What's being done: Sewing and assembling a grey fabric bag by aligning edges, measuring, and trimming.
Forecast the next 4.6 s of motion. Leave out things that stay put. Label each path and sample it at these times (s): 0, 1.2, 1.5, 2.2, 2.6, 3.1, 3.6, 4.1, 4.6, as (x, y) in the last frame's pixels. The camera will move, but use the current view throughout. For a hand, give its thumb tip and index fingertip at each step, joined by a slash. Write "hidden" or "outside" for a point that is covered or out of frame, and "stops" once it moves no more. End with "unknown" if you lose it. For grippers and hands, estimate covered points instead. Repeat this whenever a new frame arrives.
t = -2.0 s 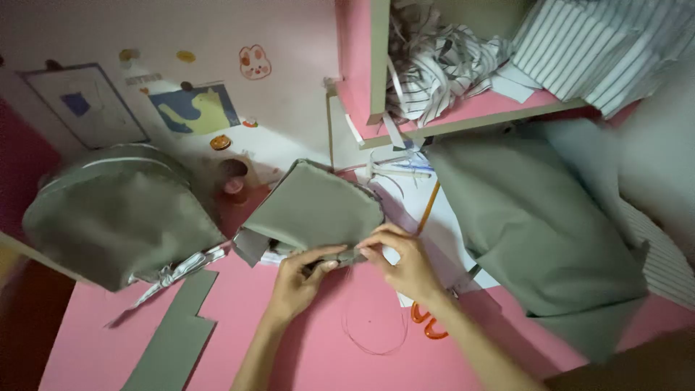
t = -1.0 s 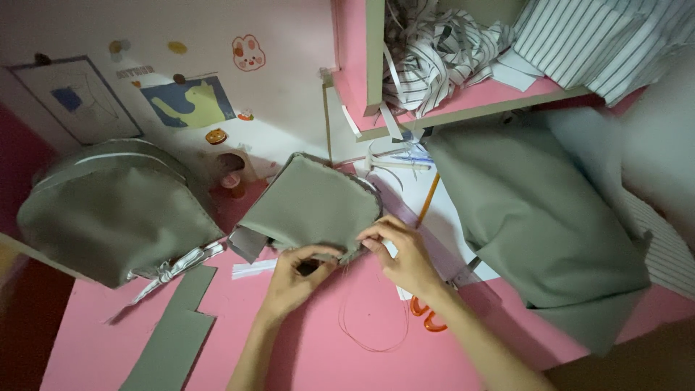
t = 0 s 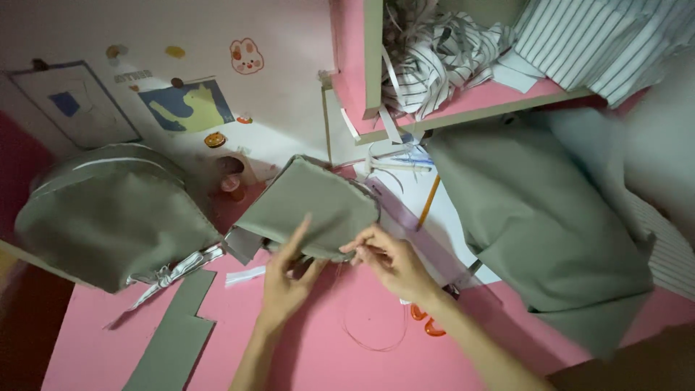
sewing needle with thread: (345, 251) (347, 250) (353, 249) (346, 256) (368, 245) (343, 260) (337, 271) (339, 261) (340, 259)
left hand: (325, 258)/(308, 215) (336, 265)/(306, 209) (327, 257)/(332, 229) (328, 265)/(333, 257) (325, 289)/(334, 254) (335, 275)/(336, 253) (319, 255)/(324, 240) (302, 255)/(327, 245) (333, 255)/(334, 251)
right hand: (361, 248)/(354, 246) (355, 252)/(354, 252) (362, 248)/(355, 246) (353, 254)/(348, 255) (383, 235)/(378, 230) (353, 260)/(343, 258) (341, 273)/(340, 274) (344, 265)/(344, 267) (346, 263)/(347, 260)

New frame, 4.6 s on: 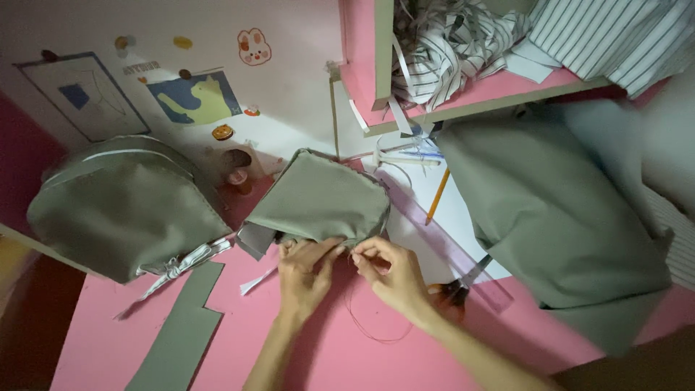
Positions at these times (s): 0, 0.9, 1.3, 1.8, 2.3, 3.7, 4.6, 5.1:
left hand: (341, 248)/(342, 244) (341, 246)/(342, 241) (344, 246)/(345, 239) (351, 248)/(352, 245) (348, 249)/(348, 240) (339, 251)/(345, 248) (346, 257)/(350, 242) (322, 259)/(349, 246)
right hand: (355, 256)/(356, 254) (358, 256)/(357, 254) (357, 254)/(357, 253) (364, 249)/(362, 249) (362, 250)/(359, 247) (358, 261)/(363, 272) (363, 261)/(367, 268) (358, 267)/(361, 268)

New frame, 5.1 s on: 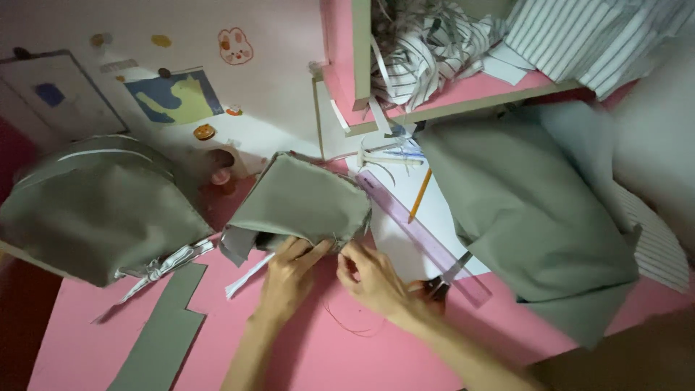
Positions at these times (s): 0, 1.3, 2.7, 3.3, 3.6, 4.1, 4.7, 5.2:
small grey fabric pouch with white zipper: (302, 202) (298, 206) (299, 210) (295, 206) (299, 206) (297, 205) (290, 211) (297, 210)
sewing needle with thread: (338, 250) (337, 257) (328, 263) (327, 257) (328, 259) (326, 256) (339, 214) (505, 147)
left hand: (304, 259)/(331, 245) (321, 272)/(330, 268) (321, 272)/(330, 264) (310, 273)/(326, 263) (308, 273)/(326, 261) (312, 266)/(325, 258) (304, 273)/(325, 262) (295, 278)/(321, 250)
right hand: (340, 266)/(344, 267) (340, 260)/(340, 260) (334, 257)/(328, 259) (326, 249)/(328, 248) (340, 259)/(312, 246) (326, 250)/(324, 247) (350, 206)/(361, 207) (515, 113)/(538, 108)

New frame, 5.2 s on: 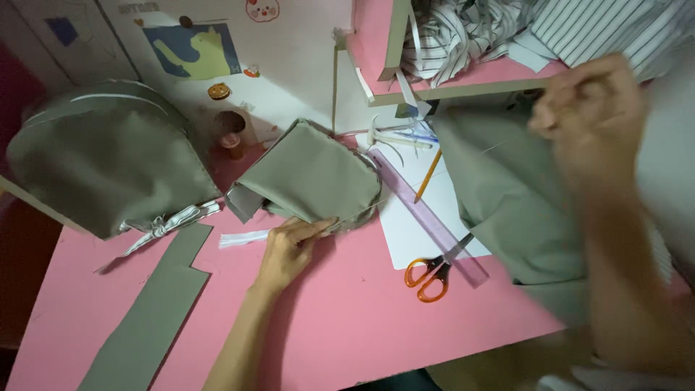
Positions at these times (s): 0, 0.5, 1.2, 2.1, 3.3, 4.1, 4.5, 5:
sewing needle with thread: (531, 126) (493, 136) (447, 147) (340, 216) (333, 218) stops
left hand: (303, 245)/(331, 219) (306, 244)/(334, 219) (311, 232)/(328, 221) (327, 233)/(331, 220) stops
right hand: (545, 93)/(570, 89) (674, 86)/(668, 91) (462, 179)/(467, 149) (356, 210)/(349, 218) (334, 204)/(340, 221) (340, 198)/(342, 213) (338, 205)/(343, 217) (332, 208)/(339, 222)

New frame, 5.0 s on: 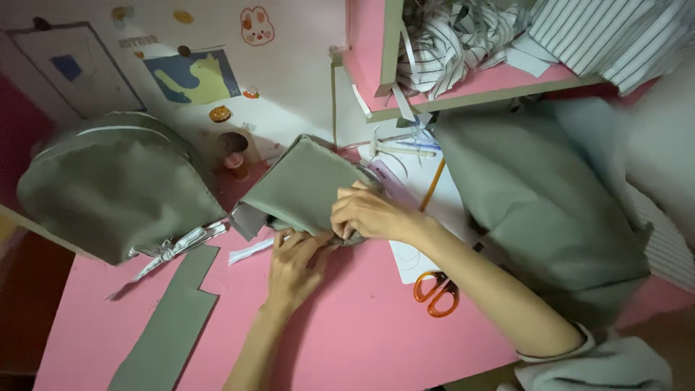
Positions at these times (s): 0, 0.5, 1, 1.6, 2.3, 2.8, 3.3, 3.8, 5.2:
right hand: (336, 226)/(344, 239) (346, 216)/(340, 232) (339, 218)/(334, 231) (347, 225)/(344, 238) (345, 222)/(345, 235) (355, 212)/(343, 210) (350, 248)/(349, 234) (347, 243)/(337, 247) (343, 238)/(335, 233)

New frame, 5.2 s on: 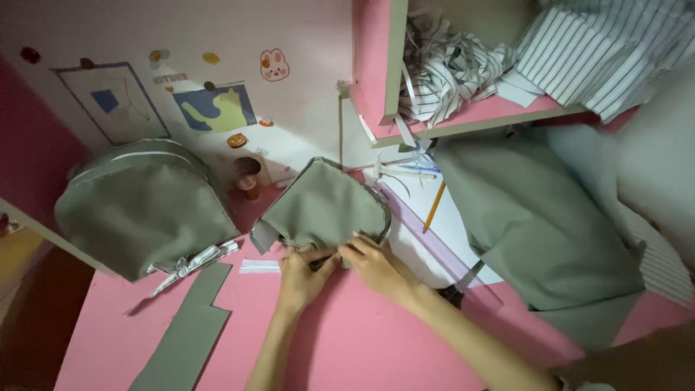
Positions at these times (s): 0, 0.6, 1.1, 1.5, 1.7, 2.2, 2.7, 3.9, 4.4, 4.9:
right hand: (349, 256)/(342, 251) (347, 251)/(345, 251) (345, 252)/(337, 245) (343, 254)/(338, 248) (342, 253)/(338, 248) (334, 260)/(333, 250) (347, 251)/(344, 242) (342, 253)/(339, 250) stops

